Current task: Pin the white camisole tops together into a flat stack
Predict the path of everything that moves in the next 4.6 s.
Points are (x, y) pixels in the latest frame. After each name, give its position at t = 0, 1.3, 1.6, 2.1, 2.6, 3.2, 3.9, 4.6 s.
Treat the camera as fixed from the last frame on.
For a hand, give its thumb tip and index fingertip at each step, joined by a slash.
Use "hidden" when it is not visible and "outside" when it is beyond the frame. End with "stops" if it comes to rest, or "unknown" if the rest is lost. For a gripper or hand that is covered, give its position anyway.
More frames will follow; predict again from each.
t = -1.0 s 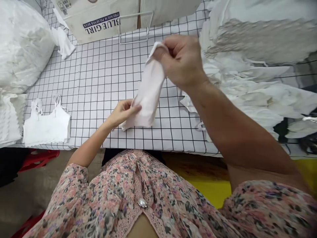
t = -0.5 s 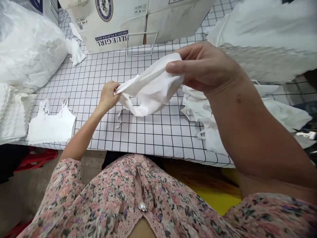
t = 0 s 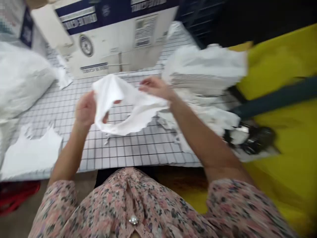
white camisole top: (124, 104) (121, 113) stops
dark green thermos bottle: (270, 101) outside outside outside (217, 181) (201, 174) (191, 172) (190, 169)
left hand: (90, 87)/(101, 97) (262, 114)/(271, 100) outside (283, 228)/(280, 201) (198, 186)/(207, 170) (185, 178)/(194, 167) (179, 178)/(182, 166) (185, 180)/(178, 168)
right hand: (134, 90)/(140, 86) outside outside outside (241, 192)/(220, 175) (207, 186)/(213, 172) (213, 185)/(202, 167) (206, 177)/(194, 162)

